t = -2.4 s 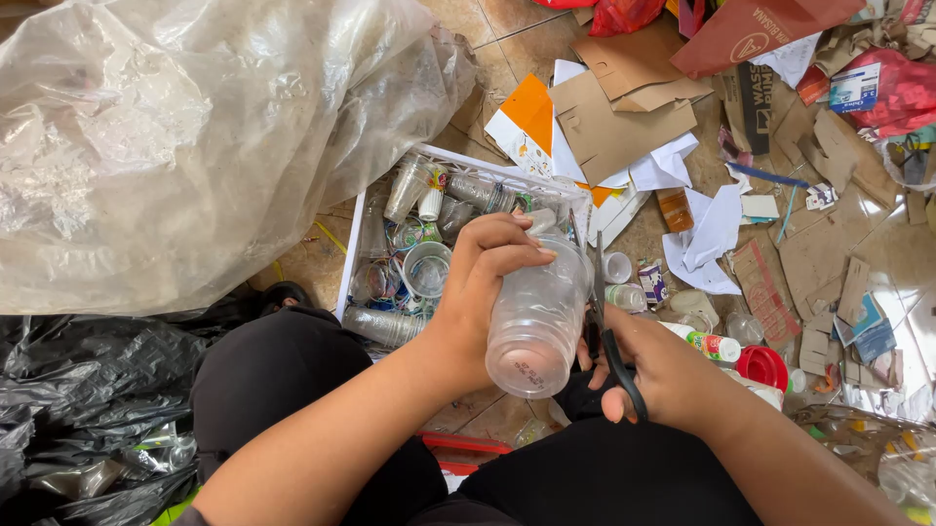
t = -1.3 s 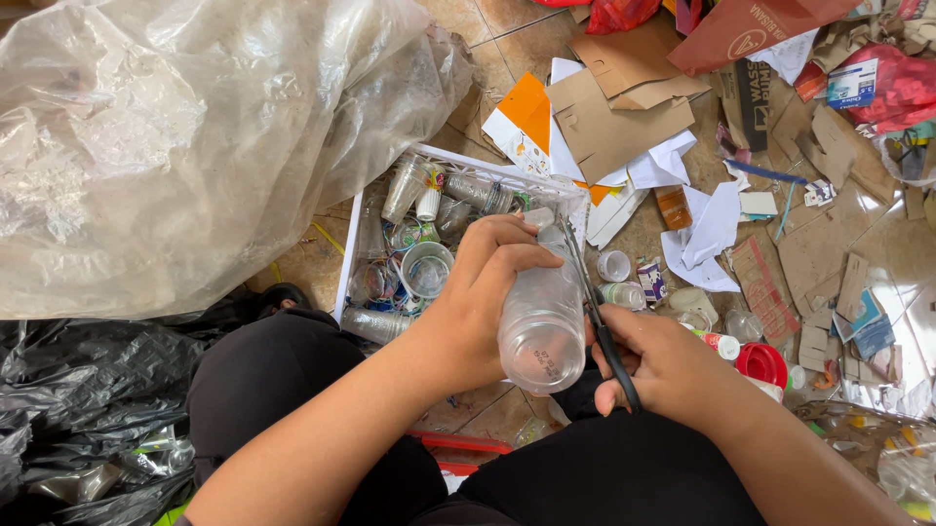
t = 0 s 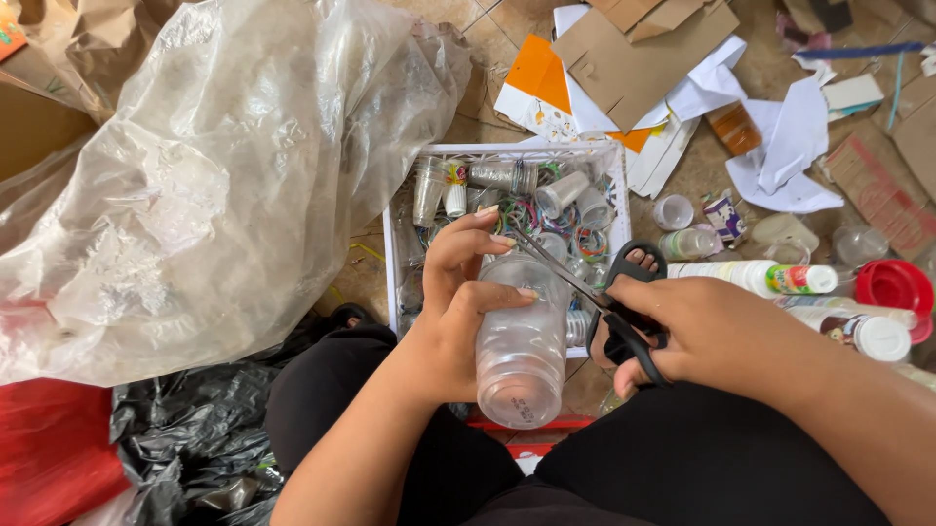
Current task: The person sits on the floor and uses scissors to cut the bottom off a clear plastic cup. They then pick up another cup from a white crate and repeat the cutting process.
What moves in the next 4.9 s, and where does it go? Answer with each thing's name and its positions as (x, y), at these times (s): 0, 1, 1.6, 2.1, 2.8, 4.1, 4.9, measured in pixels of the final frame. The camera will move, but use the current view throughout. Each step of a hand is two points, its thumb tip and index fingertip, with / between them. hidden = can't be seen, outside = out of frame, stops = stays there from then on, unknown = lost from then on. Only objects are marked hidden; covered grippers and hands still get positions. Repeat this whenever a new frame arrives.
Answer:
clear plastic cup: (521, 342) (528, 372) (526, 360) (510, 249) (501, 292) (520, 311) (529, 322)
black and orange scissors: (600, 304) (598, 326) (602, 325) (593, 259) (597, 277) (615, 286) (628, 289)
left hand: (553, 342)/(527, 295) (555, 387)/(555, 328) (551, 382)/(553, 297) (535, 296)/(486, 203) (550, 302)/(492, 218) (542, 325)/(499, 229) (529, 330)/(501, 229)
right hand: (620, 396)/(623, 315) (632, 427)/(641, 358) (634, 416)/(640, 363) (593, 348)/(622, 290) (590, 369)/(626, 307) (604, 378)/(629, 315) (634, 384)/(654, 315)

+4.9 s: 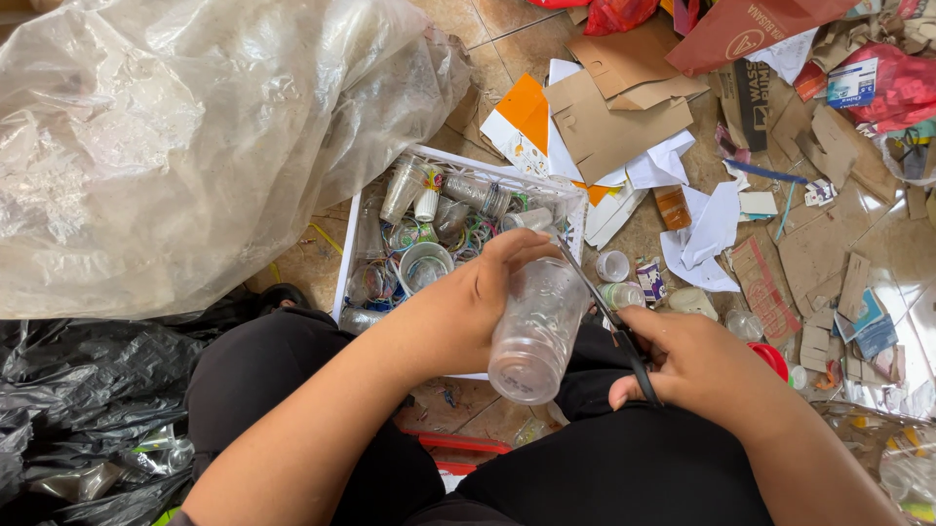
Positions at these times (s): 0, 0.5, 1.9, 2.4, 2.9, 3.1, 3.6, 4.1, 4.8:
clear plastic cup: (537, 330) (530, 272) (589, 299) (511, 252) (518, 253) (515, 250) (512, 255) (509, 258) (482, 253)
black and orange scissors: (611, 319) (631, 283) (643, 246) (598, 287) (602, 287) (573, 308) (562, 302) (545, 325) (560, 301)
left hand: (531, 339)/(531, 234) (545, 328)/(538, 226) (600, 357)/(551, 266) (564, 309)/(523, 232) (525, 276)/(532, 240) (510, 255)/(530, 232) (489, 233)/(525, 241) (489, 235)/(519, 251) (438, 217)/(509, 245)
right hand: (608, 408)/(627, 347) (603, 360)/(610, 312) (628, 284)/(602, 263) (566, 374)/(571, 299) (568, 328)/(634, 256) (562, 347)/(609, 276) (543, 366)/(586, 283) (553, 372)/(571, 300) (560, 364)/(564, 308)

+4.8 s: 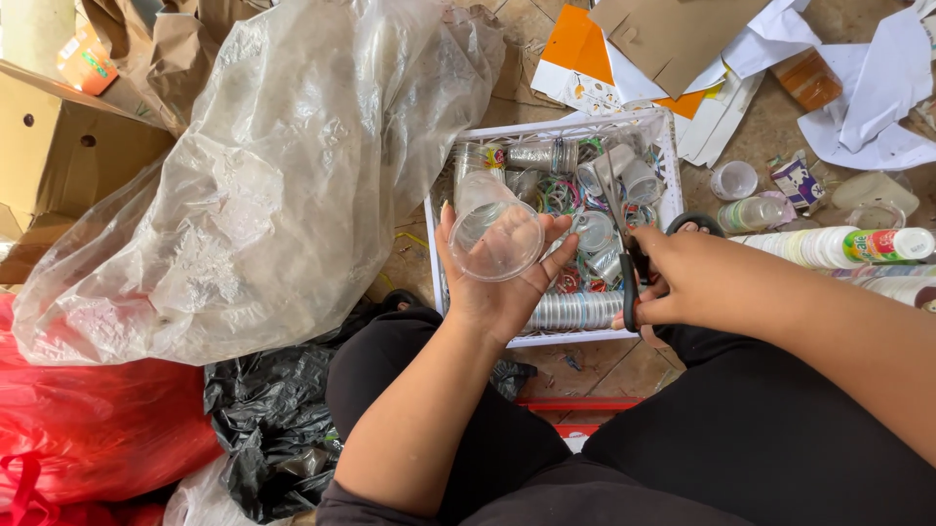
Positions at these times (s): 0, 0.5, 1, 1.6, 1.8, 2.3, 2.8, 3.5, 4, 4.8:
clear plastic cup: (494, 226) (551, 234) (588, 258) (575, 248) (549, 243) (517, 230) stops
black and orange scissors: (624, 243) (673, 187) (616, 181) (642, 163) (616, 186) (624, 162) (631, 156) (643, 156) (635, 161) (638, 169)
left hand: (441, 207)/(521, 209) (520, 215)/(563, 218) (560, 218)/(594, 238) (534, 215)/(561, 240) (529, 217)/(535, 235) (535, 213)/(473, 251) (536, 223)/(481, 235) (542, 227)/(492, 217) (518, 222)/(500, 215) (531, 228)/(481, 222)
right hand: (636, 312)/(636, 249) (591, 272)/(634, 187) (553, 264)/(577, 207) (571, 224)/(596, 190) (570, 240)/(590, 206) (577, 242)/(589, 211) (575, 236)/(596, 206) (580, 242)/(603, 207) (576, 240)/(594, 204) (578, 257)/(596, 220)

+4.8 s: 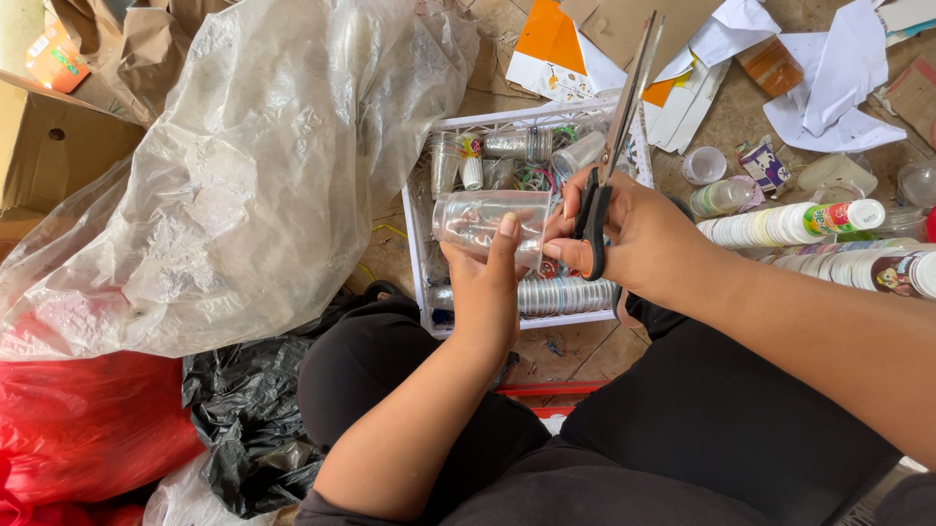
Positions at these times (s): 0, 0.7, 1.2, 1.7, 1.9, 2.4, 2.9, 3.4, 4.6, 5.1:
clear plastic cup: (491, 226) (492, 225) (496, 226) (491, 221) (491, 220) (490, 221) (487, 216) (483, 219) (477, 219) (469, 220)
black and orange scissors: (608, 164) (597, 172) (590, 182) (563, 194) (558, 206) (556, 210) (574, 184) (673, 127) (600, 232) (597, 242)
left hand: (509, 226)/(462, 222) (505, 225)/(461, 219) (514, 214)/(451, 226) (498, 218)/(469, 212) (499, 217)/(471, 212) (498, 222)/(465, 216) (485, 212)/(472, 209) (430, 216)/(494, 195) (469, 218)/(479, 207) (458, 220)/(479, 207)
right hand: (554, 254)/(570, 216) (550, 265)/(563, 220) (550, 264)/(563, 228) (542, 269)/(549, 232) (542, 274)/(546, 235) (546, 269)/(552, 237) (543, 252)/(553, 210) (631, 223)/(645, 176) (632, 305)/(641, 215) (609, 321)/(635, 244)

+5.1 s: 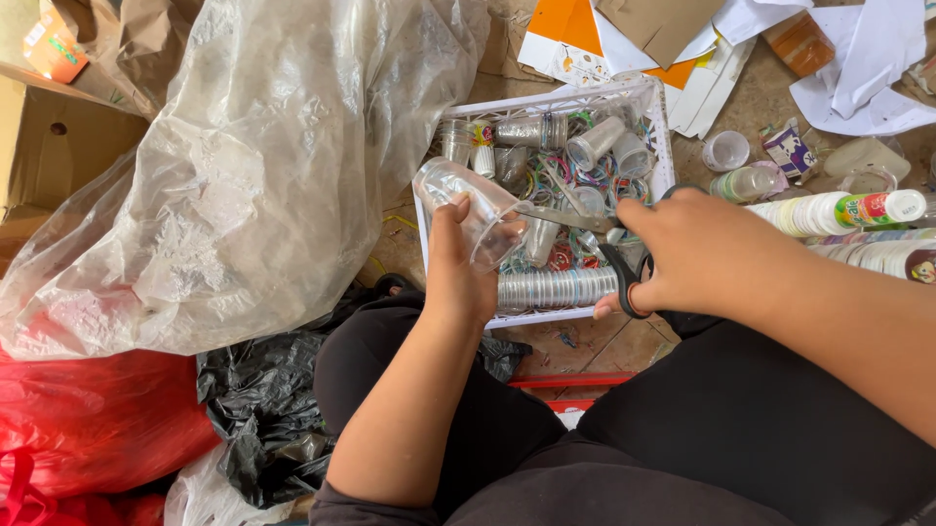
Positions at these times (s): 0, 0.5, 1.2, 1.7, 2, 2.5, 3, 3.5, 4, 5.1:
clear plastic cup: (469, 209) (475, 214) (476, 219) (471, 219) (470, 220) (473, 221) (433, 192) (507, 220) (509, 207) hidden
black and orange scissors: (603, 229) (590, 247) (587, 237) (588, 250) (582, 241) (573, 273) (625, 229) (630, 198) (556, 243) hidden
left hand: (458, 209)/(480, 196) (460, 212)/(483, 200) (464, 201)/(476, 192) (460, 204)/(475, 193) (457, 205)/(476, 197) (455, 214)/(471, 205) (479, 202)/(405, 168) (525, 253)/(485, 154) (480, 208)/(516, 189) (457, 220)/(375, 144)
right hand: (615, 312)/(642, 231) (596, 333)/(639, 257) (587, 325)/(629, 251) (589, 337)/(633, 270) (582, 337)/(627, 273) (584, 358)/(623, 292) (637, 312)/(681, 266) (637, 268)/(673, 225) (576, 270)/(577, 213) (434, 195)/(426, 175)

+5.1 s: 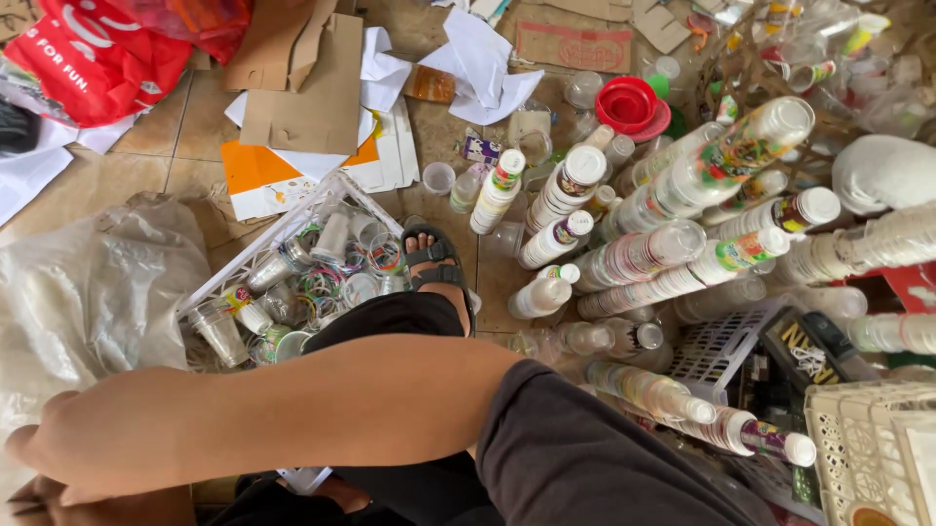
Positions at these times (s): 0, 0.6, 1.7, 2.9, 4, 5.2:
black and orange scissors: hidden (111, 485) (313, 369) (471, 291) stops
left hand: (182, 440)/(29, 453) (179, 416)/(95, 427) (230, 377)/(272, 347) (411, 389)/(391, 372) (417, 384)/(397, 368) (422, 381)/(401, 365)
right hand: (62, 486)/(71, 459) (567, 263)/(576, 242) (470, 202)/(452, 168) (483, 295)/(481, 269) (475, 307)/(495, 283) (478, 307)/(495, 281)

